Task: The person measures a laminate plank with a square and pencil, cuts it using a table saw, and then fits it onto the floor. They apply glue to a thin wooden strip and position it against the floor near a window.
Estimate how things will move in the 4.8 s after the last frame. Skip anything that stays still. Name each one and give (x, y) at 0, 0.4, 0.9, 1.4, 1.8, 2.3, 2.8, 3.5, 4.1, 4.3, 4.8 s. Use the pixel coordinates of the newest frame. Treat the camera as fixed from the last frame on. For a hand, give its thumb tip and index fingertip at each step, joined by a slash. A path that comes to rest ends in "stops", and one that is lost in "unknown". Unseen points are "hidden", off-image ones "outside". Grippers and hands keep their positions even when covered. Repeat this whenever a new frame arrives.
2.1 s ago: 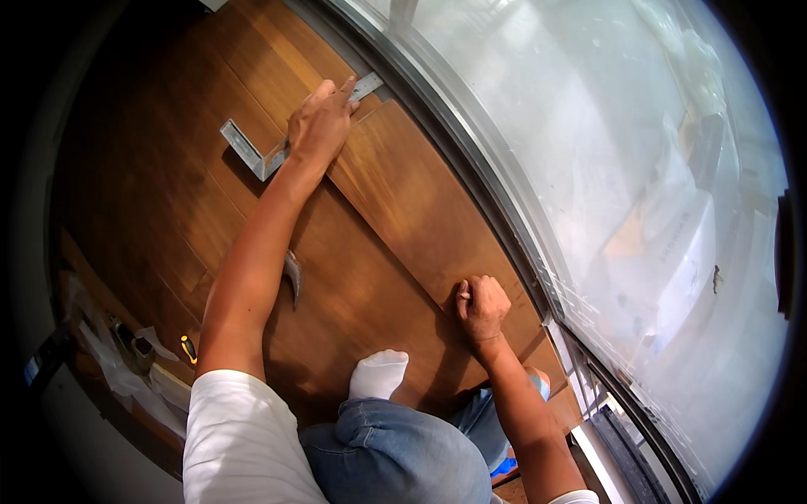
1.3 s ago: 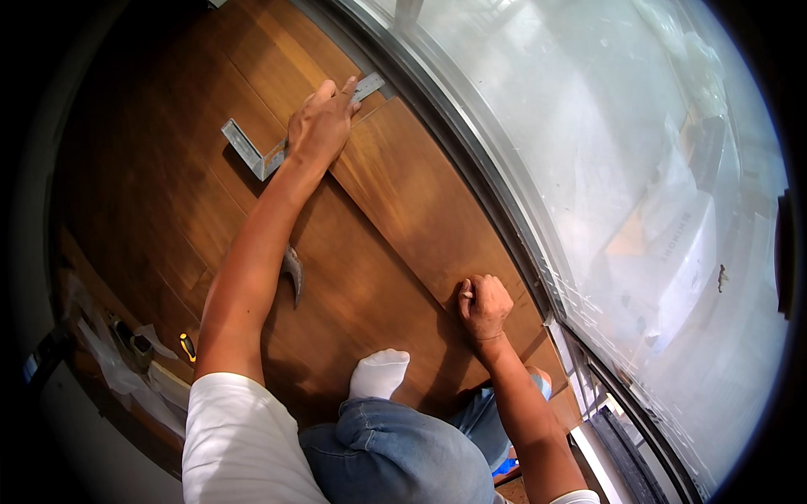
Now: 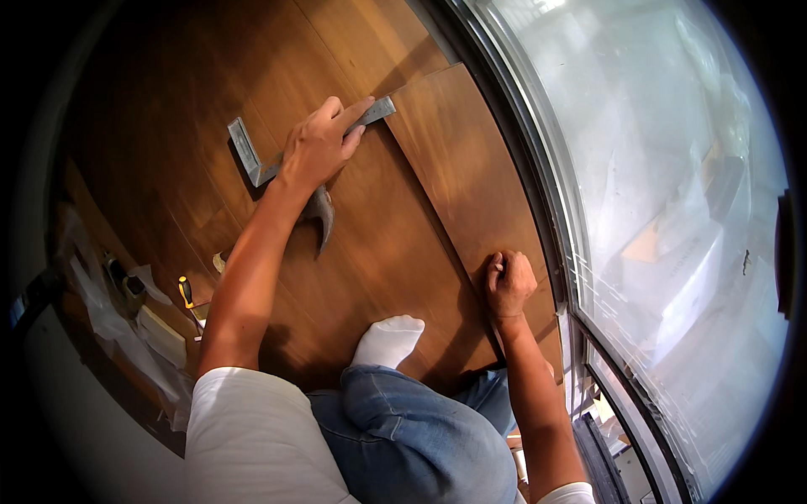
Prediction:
metal try square: (272, 171) (260, 185) (262, 187) (265, 182) (269, 178) (271, 175) (231, 143) (234, 134) (250, 107) stops
red pencil: (497, 266) (498, 265) (503, 244) (412, 118) (401, 110) (396, 104) (499, 319) (523, 330) (539, 338) (484, 314) hidden
left hand: (359, 129)/(369, 101) (360, 130)/(372, 98) (362, 131)/(371, 99) (362, 131)/(373, 99) (362, 132)/(374, 102) (362, 130)/(373, 101) (304, 103)/(307, 78) (299, 111)/(301, 84) (319, 357)/(322, 345) (335, 442)/(346, 419) (228, 421)/(225, 413)
right hand: (499, 254)/(502, 258) (501, 253)/(503, 257) (499, 238)/(506, 235) (404, 117)/(407, 111) (397, 109)/(401, 106) (400, 101)/(406, 110) (498, 337)/(498, 326) (542, 426)/(539, 431) (523, 340)/(523, 339) (474, 317)/(473, 315) (478, 313)/(477, 313)

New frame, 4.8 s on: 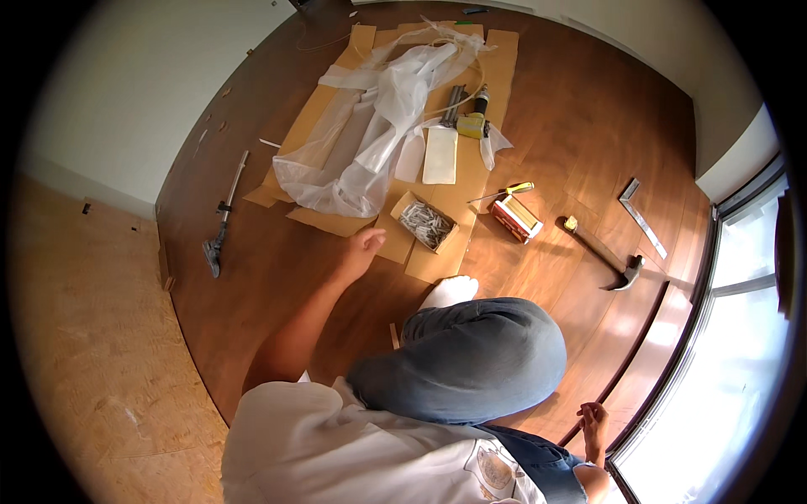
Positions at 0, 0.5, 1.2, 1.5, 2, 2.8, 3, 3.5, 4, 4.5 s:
brown laminate plank: hidden (355, 149) (347, 160) (355, 152) (324, 156) (343, 135) (339, 140) (350, 146) stops
white foam wrapping sheets: (393, 107) (393, 107) (393, 107) (393, 107) (392, 122) (417, 110) stops
clear plastic packaging film: (322, 179) (313, 162) (300, 138) (344, 140) stops
left hand: (381, 237)/(383, 232) (365, 190)/(354, 182) (349, 197)/(344, 209) (353, 194)/(352, 204) (333, 185)/(341, 186) (332, 173)/(340, 177) (328, 175)/(335, 180) (322, 179)/(332, 179) (319, 178)/(328, 185) (320, 184)/(331, 190)
right hand: (588, 407)/(584, 409) (643, 415)/(640, 421) (552, 298)/(553, 297) (480, 258)/(480, 258) (353, 181)/(347, 175) (377, 169)/(384, 183) (372, 174)/(378, 183) (390, 178)/(394, 178) (389, 181)/(391, 177) (389, 183)/(389, 183)

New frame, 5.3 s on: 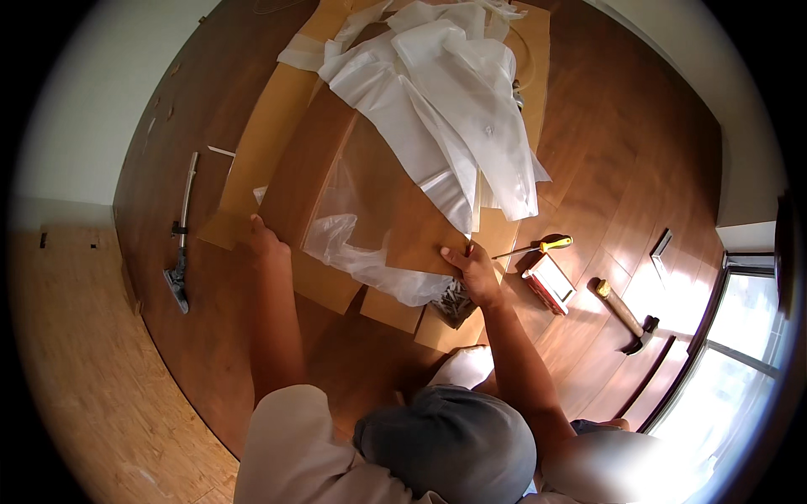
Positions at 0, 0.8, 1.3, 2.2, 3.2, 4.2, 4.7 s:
brown laminate plank: (310, 151) (390, 226) (493, 242) (562, 336) (589, 458) (588, 451) (569, 455)
white foam wrapping sheets: (441, 113) (494, 94) stops
white foam sheet piece: (343, 69) (371, 84) (409, 114) (506, 145) (566, 219) stops
left hand: (251, 215)/(257, 217) (341, 335)/(367, 309) (452, 259)/(478, 254) (547, 377)/(557, 353) (674, 303)/(673, 295) (649, 354)/(640, 352) (649, 344)/(641, 344)
right hand: (446, 252)/(442, 241) (460, 222)/(434, 239) (549, 303)/(560, 291) (591, 366)/(584, 371) (566, 496)/outside (579, 484)/(569, 490) outside

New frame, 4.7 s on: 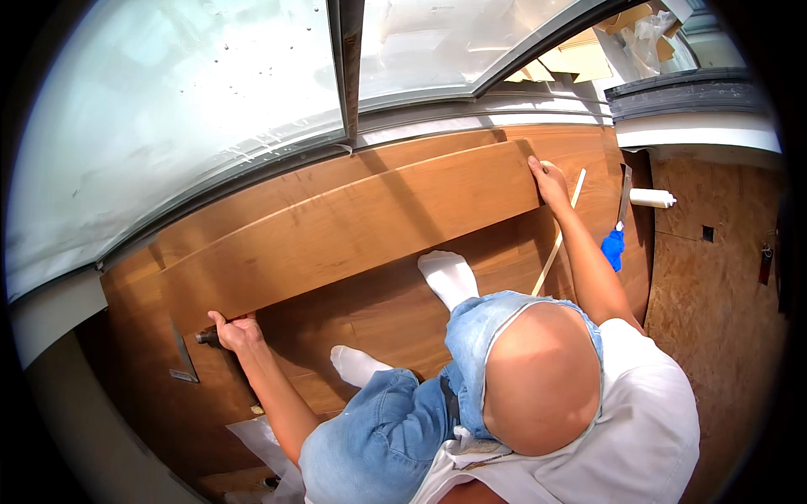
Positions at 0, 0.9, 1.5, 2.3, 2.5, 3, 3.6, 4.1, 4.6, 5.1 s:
brown laminate plank: (359, 229) (287, 191) (283, 195) (285, 191) (285, 195) (333, 187) (334, 179) (337, 178) (339, 178) (300, 191)
left hand: (208, 312)/(216, 298) (195, 260)/(205, 269) (168, 264)/(168, 266) (169, 266)/(169, 267) (168, 265)/(168, 266) (160, 263)/(164, 268) (152, 265)/(153, 271) (152, 268)/(153, 274) (154, 263)/(155, 270) (174, 256)/(169, 267)
right hand: (534, 158)/(533, 172) (515, 132)/(523, 135) (515, 133)/(521, 143) (519, 133)/(521, 142) (522, 137)/(524, 145) (515, 151)/(522, 158) (508, 143)/(513, 150) (506, 140)/(517, 151) (514, 144)/(520, 152) (525, 137)/(530, 150)

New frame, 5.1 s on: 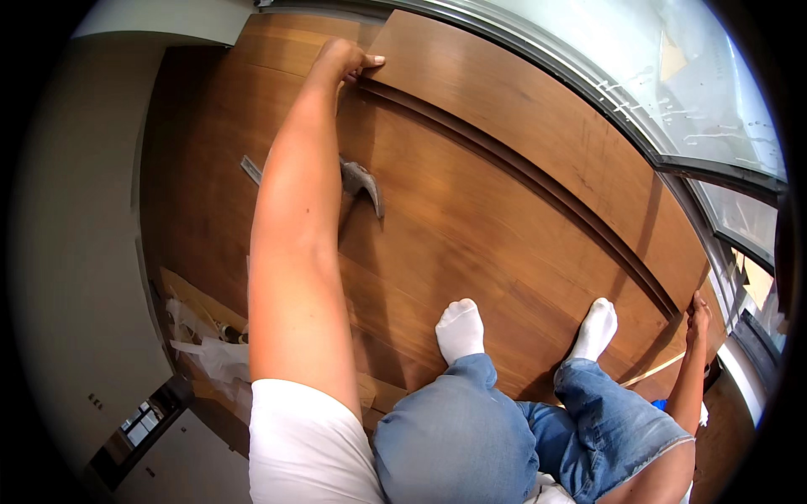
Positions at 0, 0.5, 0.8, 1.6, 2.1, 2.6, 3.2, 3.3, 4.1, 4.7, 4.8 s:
red pencil: hidden hidden hidden hidden hidden hidden hidden hidden (558, 204) (380, 101) (371, 90)
brown laminate plank: (567, 145) (567, 137) (577, 143) (584, 156) (586, 158) (577, 148) (575, 141) (586, 145) (577, 145) (551, 106) (550, 105)
left hand: (382, 61)/(362, 66) (391, 61)/(364, 68) (393, 57)/(369, 66) (340, 51)/(332, 58) (347, 46)/(338, 51) (374, 62)/(359, 54) (384, 61)/(362, 58) (393, 52)/(380, 45) (492, 116)/(474, 93) (496, 112)/(490, 104) (495, 110)/(490, 105)
right hand: (697, 287)/(691, 298) (700, 288)/(696, 300) (697, 297)/(690, 299) (694, 286)/(689, 299) (696, 291)/(690, 308) (698, 290)/(691, 305) (699, 288)/(691, 298) (700, 296)/(694, 310) (566, 220)/(554, 201) (399, 120)/(380, 99) (390, 111)/(373, 90)

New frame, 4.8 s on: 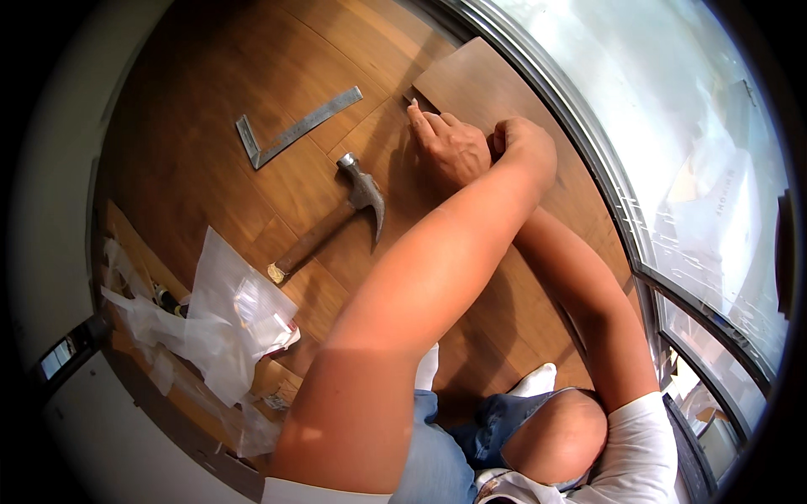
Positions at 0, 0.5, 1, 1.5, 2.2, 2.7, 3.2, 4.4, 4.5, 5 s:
red pencil: (415, 105) (435, 119) (576, 323) hidden hidden hidden hidden hidden hidden hidden
brown laminate plank: (411, 96) (411, 96) (411, 96) (411, 96) (411, 96) (411, 96) (411, 96) (559, 215) (557, 225) (539, 247)
brown laminate plank: (571, 192) (573, 203) (570, 244) (566, 250) (570, 231) (537, 215) (303, 341) (250, 363) (249, 361) (256, 383)
left hand: (520, 174)/(516, 167) (518, 175)/(513, 170) (493, 160)/(496, 130) (484, 154)/(489, 125) (542, 223)/(518, 235) (524, 270)/(517, 243) (233, 344)/(231, 319) (216, 376)/(221, 368) (221, 373)/(228, 370) (218, 361)/(216, 354)
right hand: (424, 135)/(417, 106) (434, 142)/(440, 126) (569, 341)/(580, 327) (615, 396)/(615, 399) (640, 359)/(624, 367) (640, 369)/(628, 362) (496, 360)/(494, 335) (587, 275)/(615, 258) (591, 285)/(619, 275) (570, 321)/(589, 319)

